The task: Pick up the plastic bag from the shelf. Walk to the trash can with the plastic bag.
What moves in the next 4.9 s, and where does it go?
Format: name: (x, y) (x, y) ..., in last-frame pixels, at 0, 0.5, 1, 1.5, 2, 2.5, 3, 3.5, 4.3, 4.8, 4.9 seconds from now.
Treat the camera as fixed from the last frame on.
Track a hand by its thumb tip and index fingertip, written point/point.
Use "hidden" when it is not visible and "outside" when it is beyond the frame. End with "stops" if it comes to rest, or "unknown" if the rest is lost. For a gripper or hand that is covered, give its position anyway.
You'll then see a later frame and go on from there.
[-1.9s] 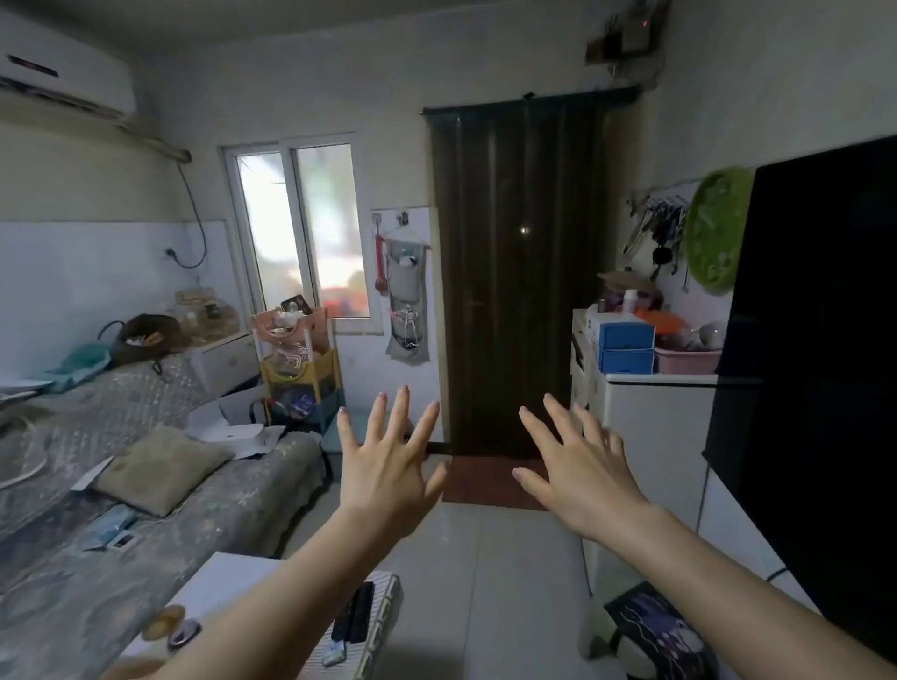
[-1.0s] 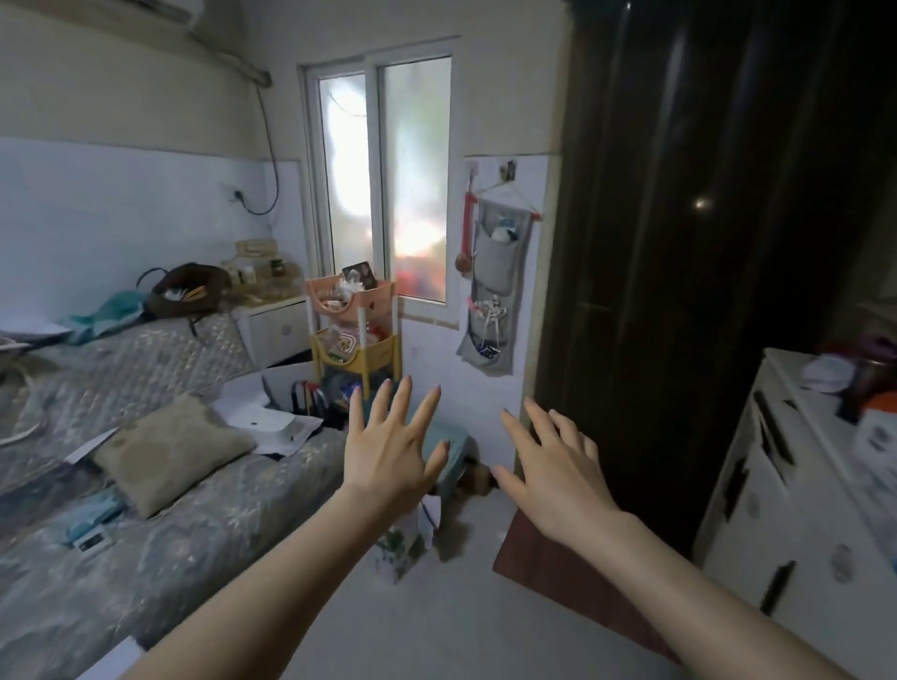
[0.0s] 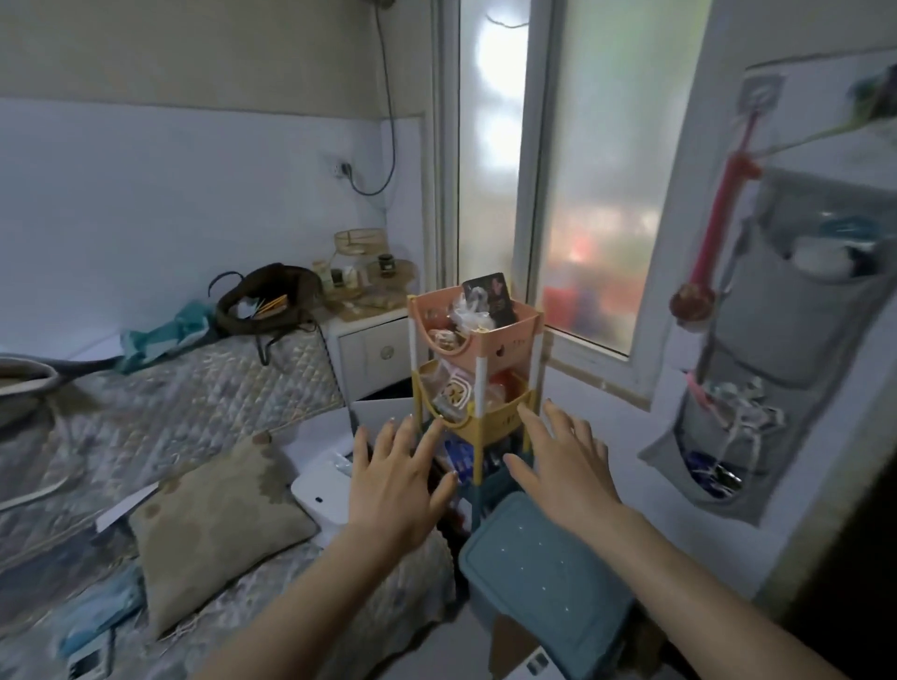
clear plastic bag: (472, 313) (472, 313) (472, 313) (472, 314) (468, 287) (531, 345) outside hidden hidden hidden hidden
left hand: (454, 462)/(438, 406) (403, 334)/(403, 307) (441, 321)/(439, 299) (467, 324)/(468, 309) (455, 275)/(456, 277) (522, 335)/(575, 307) outside unknown
right hand: (505, 446)/(519, 396) (459, 343)/(476, 321) (473, 309)/(488, 293) (474, 317)/(481, 313) (485, 283)/(487, 276) (563, 334)/(572, 328) unknown

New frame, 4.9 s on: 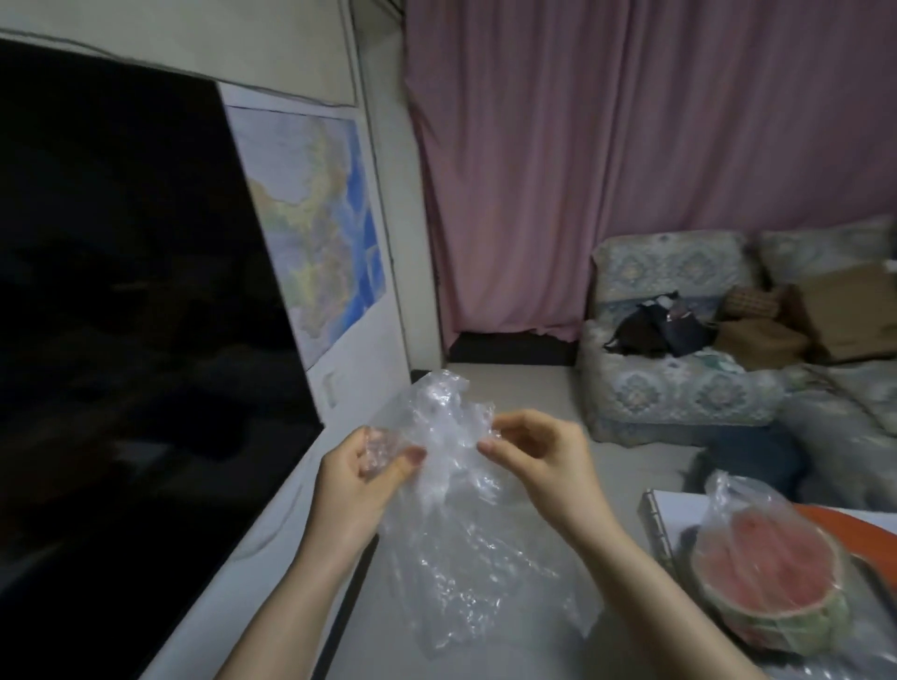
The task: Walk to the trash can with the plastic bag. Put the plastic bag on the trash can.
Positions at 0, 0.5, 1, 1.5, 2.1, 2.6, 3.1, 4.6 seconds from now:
clear plastic bag: (460, 512) (502, 335) (507, 268) (465, 247) (436, 263) (433, 283) (433, 302) (439, 374)
left hand: (427, 453)/(410, 450) (470, 322)/(462, 311) (512, 260)/(494, 239) (452, 237)/(446, 245) (413, 269)/(413, 272) (414, 297)/(419, 297) (415, 323)/(414, 325) (429, 381)/(421, 383)
right hand: (472, 445)/(485, 434) (536, 290)/(537, 290) (495, 248)/(498, 249) (472, 239)/(469, 233) (431, 248)/(434, 248) (430, 273)/(432, 272) (428, 289)/(431, 290) (429, 369)/(432, 370)

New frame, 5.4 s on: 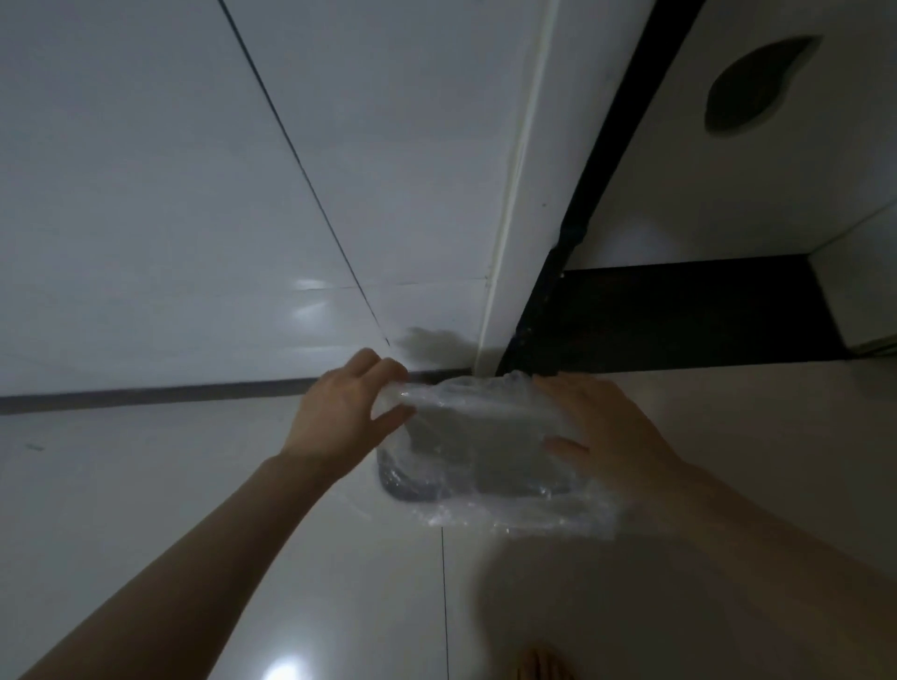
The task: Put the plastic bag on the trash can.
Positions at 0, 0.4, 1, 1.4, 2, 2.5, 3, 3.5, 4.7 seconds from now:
clear plastic bag: (484, 456) (486, 460) (471, 469) (475, 446) (463, 443) (462, 449) (469, 441) (480, 439) (479, 446)
left hand: (414, 406)/(406, 377) (427, 408)/(429, 353) (448, 502)/(461, 440) (458, 482)/(442, 463) (424, 463)/(419, 454) (422, 450)/(432, 425) (423, 448)/(415, 380) (422, 449)/(410, 376) (414, 485)/(419, 458)
right hand: (543, 440)/(537, 374) (528, 429)/(511, 382) (533, 530)/(517, 459) (525, 469)/(507, 455) (506, 465)/(502, 446) (509, 441)/(502, 423) (533, 419)/(522, 384) (579, 403)/(573, 388) (572, 451)/(569, 423)

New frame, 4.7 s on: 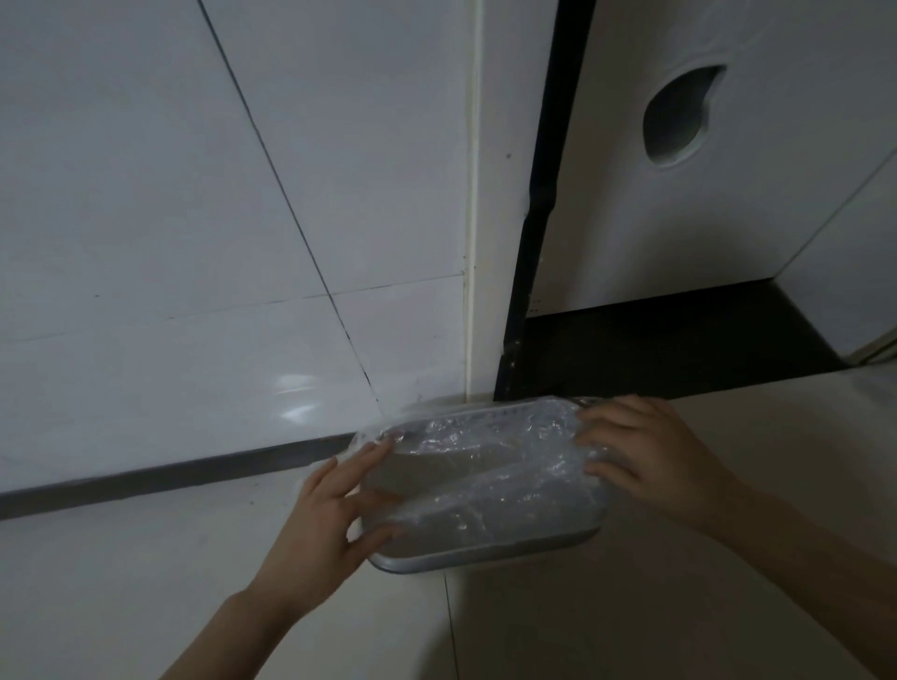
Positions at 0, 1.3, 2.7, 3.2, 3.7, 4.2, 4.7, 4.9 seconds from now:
clear plastic bag: (479, 477) (487, 500) (488, 488) (490, 489) (492, 490) (484, 489) (483, 491) (476, 495)
left hand: (405, 530)/(410, 501) (411, 544)/(406, 450) (400, 427)/(419, 419) (409, 437)/(421, 420) (410, 445)/(408, 410) (428, 502)/(417, 410) (416, 488)/(403, 405) (463, 512)/(476, 457)
right hand: (587, 471)/(578, 439) (569, 504)/(561, 422) (574, 405)/(574, 434) (588, 426)/(575, 428) (567, 407)/(565, 380) (531, 486)/(528, 385) (538, 462)/(549, 370) (506, 517)/(484, 451)

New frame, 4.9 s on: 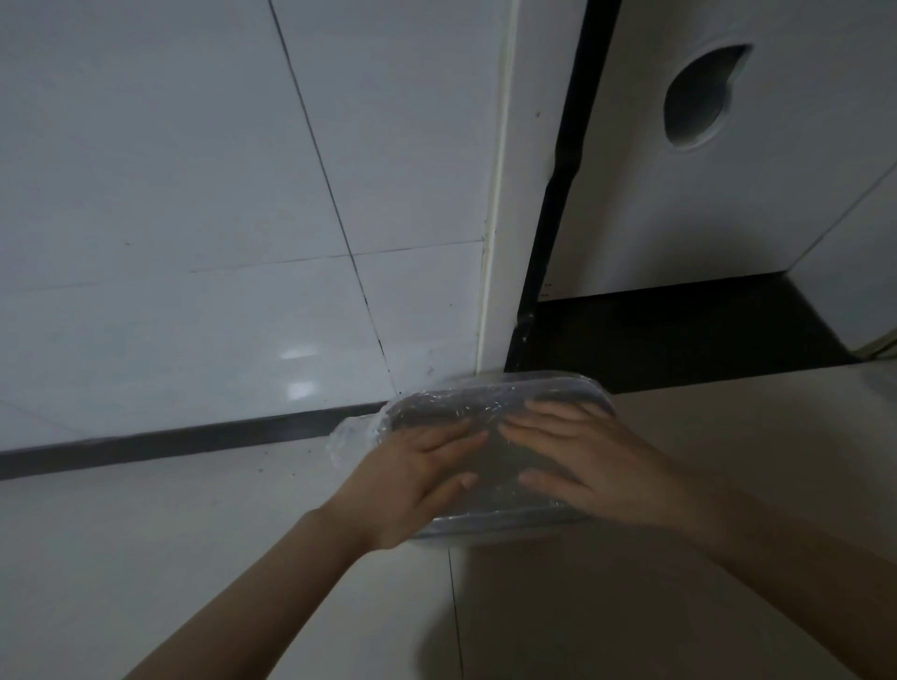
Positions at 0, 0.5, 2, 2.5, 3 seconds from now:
left hand: (475, 471)/(488, 421) (444, 515)/(443, 425) (407, 409)/(389, 366) (429, 549)/(394, 392) (431, 533)/(383, 390)
right hand: (517, 476)/(496, 417) (548, 520)/(533, 421) (581, 365)/(579, 347) (602, 528)/(595, 370) (581, 501)/(586, 406)

